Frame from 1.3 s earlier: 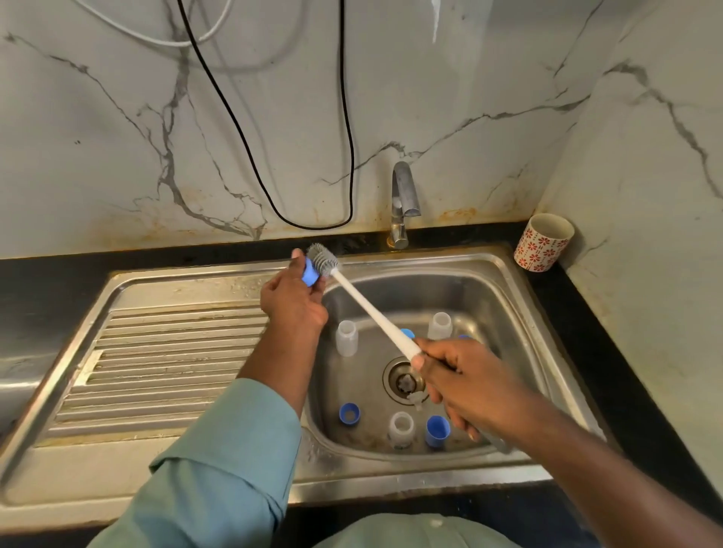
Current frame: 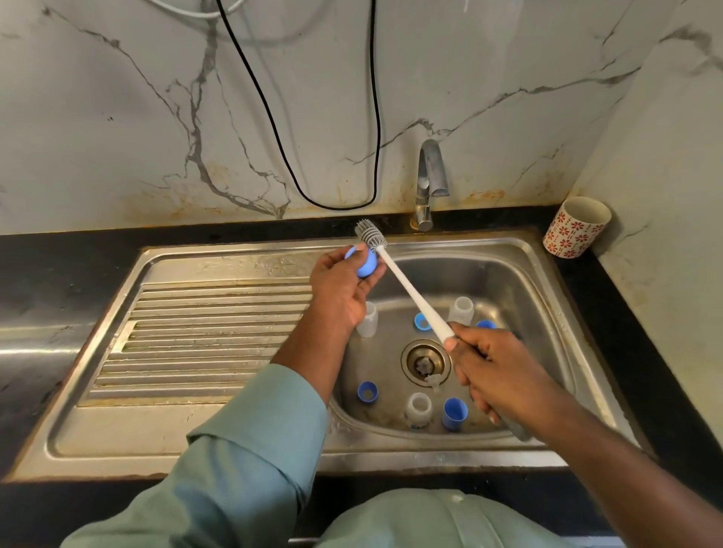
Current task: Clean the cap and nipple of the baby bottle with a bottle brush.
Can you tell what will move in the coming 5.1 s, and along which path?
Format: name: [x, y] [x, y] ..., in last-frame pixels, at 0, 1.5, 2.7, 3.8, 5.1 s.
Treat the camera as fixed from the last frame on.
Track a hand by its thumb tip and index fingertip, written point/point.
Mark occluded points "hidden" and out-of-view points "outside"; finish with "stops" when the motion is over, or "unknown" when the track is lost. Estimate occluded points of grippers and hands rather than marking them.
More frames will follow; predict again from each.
white and grey bottle brush: [435, 322] [453, 335] [520, 325] [508, 343] [446, 333]
blue bottle ring cap: [361, 261] [367, 266] [493, 410] [475, 415] [475, 415]
clear bottle nipple: [435, 380] [435, 380] hidden [393, 303] [343, 273]
left hand: [364, 252]/[352, 249] [357, 252]/[366, 250] [494, 400]/[478, 370] [399, 319]/[389, 304] [341, 245]/[345, 263]
right hand: [447, 342]/[436, 344] [470, 358]/[459, 363] [532, 336]/[529, 346] [533, 365]/[516, 342] [467, 336]/[461, 353]

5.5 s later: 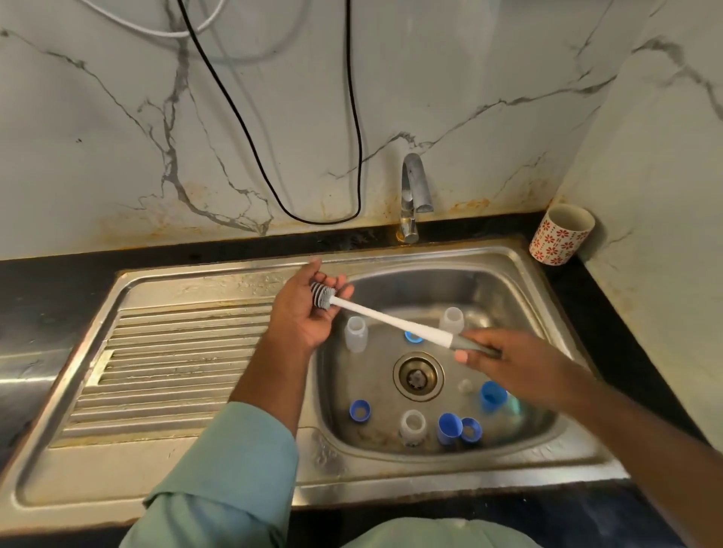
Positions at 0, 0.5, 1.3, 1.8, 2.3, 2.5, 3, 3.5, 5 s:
white and grey bottle brush: [429, 333] [438, 341] [439, 381] [429, 375] [430, 361] [429, 338] [429, 361] [436, 345] [435, 347]
clear bottle nipple: [316, 290] [348, 307] [330, 338] [315, 329] [320, 323] [318, 326] [312, 310] [334, 317] [336, 301]
left hand: [324, 259]/[324, 274] [329, 269]/[333, 289] [301, 306]/[328, 323] [295, 307]/[320, 316] [299, 304]/[323, 306] [293, 316]/[322, 305] [286, 299]/[313, 283] [341, 293]/[337, 304] [333, 278]/[329, 274]
right hand: [456, 348]/[457, 357] [473, 348]/[483, 366] [471, 380]/[479, 404] [457, 368]/[467, 406] [462, 374]/[483, 394] [463, 360]/[479, 351] [456, 356]/[467, 398] [463, 367]/[480, 371] [449, 358]/[456, 347]

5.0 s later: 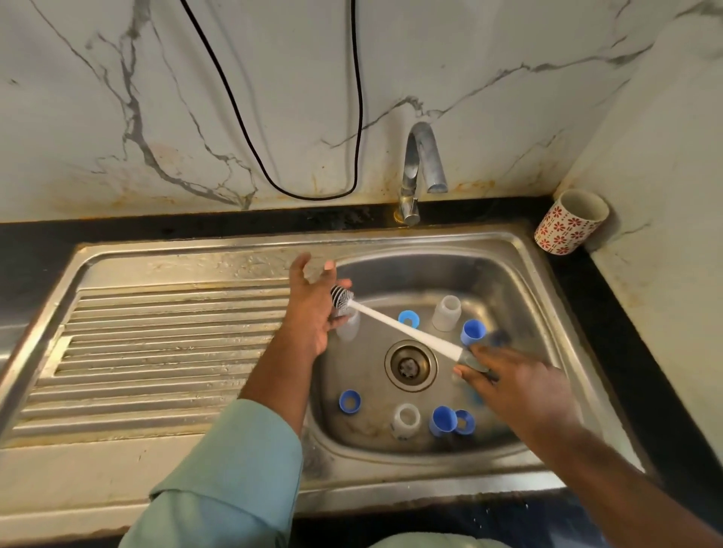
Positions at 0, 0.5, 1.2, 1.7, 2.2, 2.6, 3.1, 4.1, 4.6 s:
white and grey bottle brush: [441, 346] [438, 356] [413, 345] [393, 341] [390, 354] [386, 341] [390, 345] stops
clear bottle nipple: [334, 294] [326, 291] [314, 269] [315, 279] [294, 280] [306, 278] [307, 276] [309, 286] [296, 279]
left hand: [328, 264]/[323, 259] [311, 261]/[331, 277] [299, 270]/[328, 262] [321, 281]/[327, 283] [293, 261]/[311, 269] [294, 259]/[321, 272] [301, 263]/[321, 274] [313, 273]/[319, 293] [301, 270]/[306, 276]
right hand: [458, 360]/[463, 346] [466, 373]/[476, 395] [445, 379]/[428, 340] [414, 367]/[392, 329] [418, 379]/[388, 340] [406, 363]/[384, 325] [408, 370]/[384, 328] [405, 378]/[380, 329] [407, 376]/[375, 348]

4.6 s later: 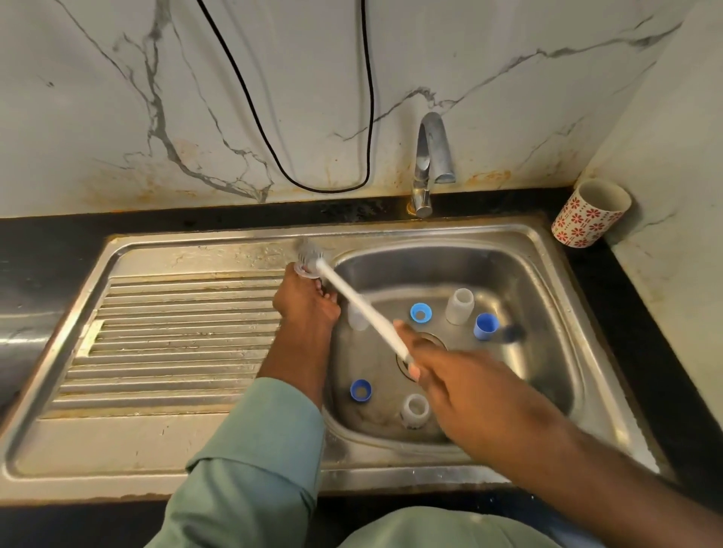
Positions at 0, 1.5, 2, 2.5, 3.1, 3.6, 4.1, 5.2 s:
white and grey bottle brush: [391, 337] [432, 320] [468, 357] [391, 367] [402, 353] [398, 337] [422, 351] [387, 370]
clear bottle nipple: [307, 269] [372, 282] [358, 265] [297, 258] [294, 248] [329, 242] [340, 250] [283, 254]
left hand: [313, 260]/[317, 266] [352, 266]/[376, 269] [344, 251]/[361, 250] [277, 241]/[305, 252] [276, 234]/[305, 244] [332, 241]/[335, 245] [335, 253]/[347, 258] [259, 237]/[287, 247]
right hand: [409, 362]/[379, 334] [454, 332]/[433, 313] [487, 385]/[455, 340] [418, 385]/[384, 347] [424, 383]/[394, 340] [415, 359]/[389, 328] [438, 381]/[408, 338] [411, 389]/[376, 362]

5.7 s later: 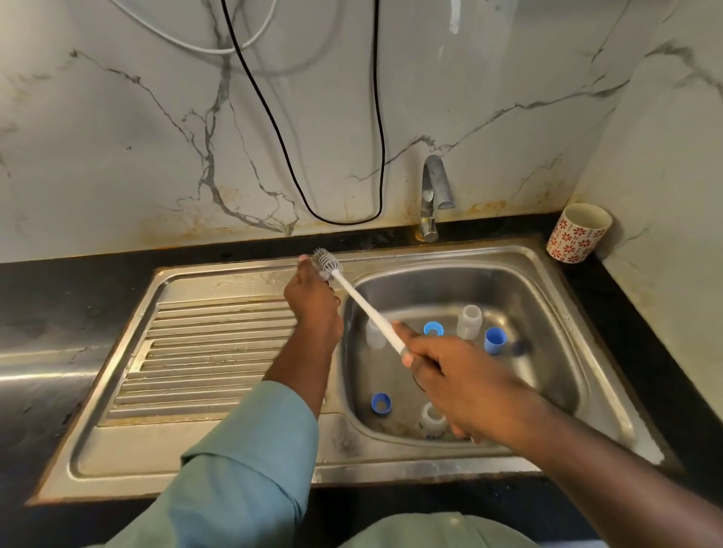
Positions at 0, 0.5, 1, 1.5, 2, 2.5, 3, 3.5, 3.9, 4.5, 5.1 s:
white and grey bottle brush: [392, 337] [417, 323] [391, 299] [406, 311] [398, 319] [401, 332] [401, 316] [432, 323] [446, 324] [460, 346] [493, 345]
clear bottle nipple: [320, 271] [324, 265] [343, 260] [316, 256] [325, 251] [308, 251] [330, 259] [345, 252] [371, 265] [359, 274] hidden
left hand: [299, 260]/[319, 267] [312, 253]/[326, 261] [349, 252]/[350, 256] [326, 251]/[312, 246] [330, 246]/[333, 242] [314, 249]/[313, 246] [337, 264]/[343, 250] [339, 256]/[344, 242] [365, 265]/[375, 261] [358, 280]/[361, 270] [388, 361]/[384, 362]
right hand: [407, 351]/[383, 323] [430, 338]/[408, 310] [407, 311]/[383, 294] [419, 323]/[398, 296] [411, 329]/[388, 302] [416, 341]/[396, 309] [416, 328]/[399, 296] [453, 327]/[432, 294] [464, 327]/[441, 313] [477, 344]/[454, 325] [506, 350]/[492, 330]

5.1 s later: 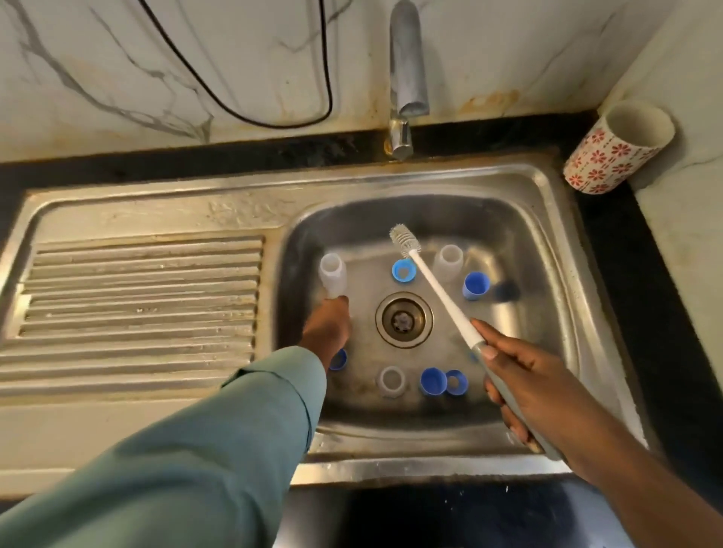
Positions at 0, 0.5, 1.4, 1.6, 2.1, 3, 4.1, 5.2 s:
white and grey bottle brush: [469, 332] [502, 323] [497, 375] [487, 376] [434, 401] [391, 351] [420, 314] [410, 321]
clear bottle nipple: hidden hidden [342, 269] [332, 265] [312, 267] [278, 225] [293, 244] [268, 257]
left hand: [345, 313]/[340, 312] [407, 309]/[407, 302] [343, 251]/[350, 259] [332, 249]/[341, 258] [299, 216]/[320, 236] [273, 173]/[287, 205] [298, 214]/[301, 228] [267, 221]/[265, 238]
right hand: [486, 341]/[471, 310] [515, 332]/[501, 302] [520, 411]/[498, 366] [517, 406]/[495, 347] [457, 416]/[432, 397] [414, 355]/[389, 364] [472, 393]/[446, 319] [460, 398]/[434, 329]

